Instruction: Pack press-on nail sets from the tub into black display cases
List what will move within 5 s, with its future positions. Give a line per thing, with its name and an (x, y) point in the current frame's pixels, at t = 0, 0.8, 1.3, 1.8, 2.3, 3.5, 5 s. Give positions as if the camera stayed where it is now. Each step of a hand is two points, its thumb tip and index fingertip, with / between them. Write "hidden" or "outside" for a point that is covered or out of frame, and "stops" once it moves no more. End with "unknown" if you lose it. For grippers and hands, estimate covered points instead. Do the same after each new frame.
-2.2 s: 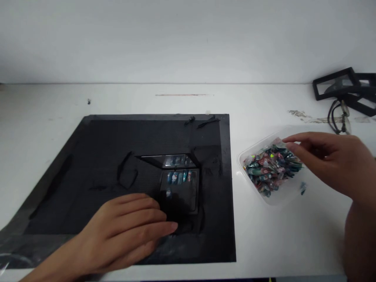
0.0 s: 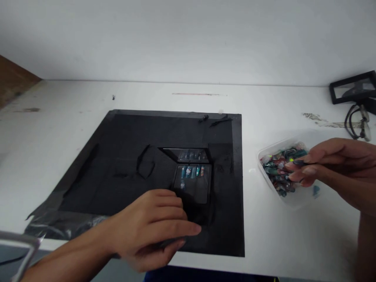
teal press-on nail: (298, 163) hidden hidden (235, 191) hidden (193, 191) (190, 188)
left hand: (181, 233)/(200, 230) (180, 220)/(193, 218) (133, 209)/(126, 174) (142, 187)/(167, 174) (142, 202)/(167, 189) (181, 198)/(187, 184) (176, 200)/(182, 187)

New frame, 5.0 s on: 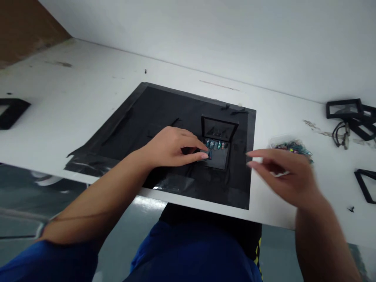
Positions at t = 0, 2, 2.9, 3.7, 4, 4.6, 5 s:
long dark teal press-on nail: hidden hidden (221, 163) (218, 161) (217, 162) (209, 161) (206, 160)
left hand: (207, 157)/(207, 152) (195, 161)/(210, 155) (194, 143)/(195, 152) (198, 138)/(184, 154) (204, 143)/(179, 154) (197, 154)/(185, 159) (198, 155)/(186, 160)

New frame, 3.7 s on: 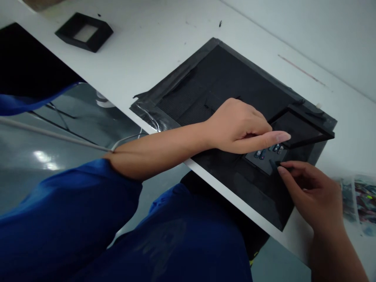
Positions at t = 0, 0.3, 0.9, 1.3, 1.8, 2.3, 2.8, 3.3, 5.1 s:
long dark teal press-on nail: (274, 165) (272, 166) (265, 164) (263, 162) (264, 157) (266, 158) (265, 158) (264, 159) (263, 156)
left hand: (284, 137)/(245, 143) (277, 142)/(236, 140) (251, 146)/(236, 146) (252, 148)/(237, 147) (252, 149)/(239, 148) (257, 152)/(240, 149) (254, 155)/(254, 150) (258, 159)/(269, 146) (270, 146)/(280, 156)
right hand: (280, 171)/(283, 164) (282, 174)/(278, 170) (272, 178)/(270, 168) (265, 172)/(268, 162) (267, 166)/(270, 158) (269, 166)/(272, 158) (270, 168)/(269, 161) (269, 170)/(267, 161) unknown

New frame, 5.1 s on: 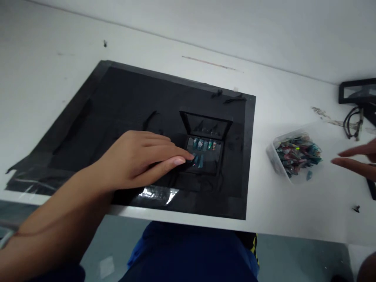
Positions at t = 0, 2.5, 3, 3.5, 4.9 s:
dark green press-on nail with pink gem: hidden hidden hidden (223, 165) (211, 169)
left hand: (179, 160)/(197, 163) (179, 168)/(189, 158) (174, 144)/(172, 139) (175, 153)/(153, 156) (177, 159)/(175, 162)

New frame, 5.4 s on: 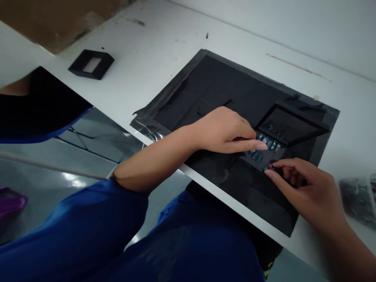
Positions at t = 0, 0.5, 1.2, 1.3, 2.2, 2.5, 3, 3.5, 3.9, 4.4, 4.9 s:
dark green press-on nail with pink gem: (268, 167) (269, 164) (265, 163) (265, 162) (266, 161) (266, 159) (265, 157) (265, 156) (266, 155) (264, 156) (259, 163)
left hand: (265, 149)/(244, 148) (267, 147)/(247, 149) (268, 155)/(241, 155) (267, 155)/(240, 155) (266, 154)/(254, 153) (261, 153)/(254, 151) (256, 160)/(258, 151) (251, 159)/(256, 151) (253, 158)/(259, 148) (251, 159)/(256, 154) (251, 159)/(255, 153)
right hand: (269, 172)/(273, 169) (276, 167)/(276, 164) (273, 173)/(269, 165) (272, 174)/(269, 166) (270, 174)/(267, 162) (268, 175)/(268, 161) (269, 173)/(270, 156) (269, 172)/(268, 155) (269, 174)/(269, 155) (268, 172)/(268, 155) (265, 167)/(268, 155)

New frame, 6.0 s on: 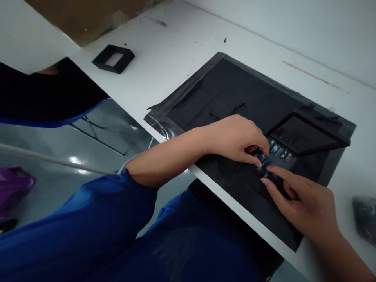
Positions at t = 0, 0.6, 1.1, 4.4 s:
dark green press-on nail with pink gem: (265, 172) (270, 178) (283, 181) hidden
left hand: (260, 164)/(266, 158) (259, 168)/(264, 156) (260, 170)/(265, 156) (268, 174)/(272, 169)
right hand: (268, 180)/(269, 170) (269, 185)/(272, 178) (281, 188)/(283, 179) unknown

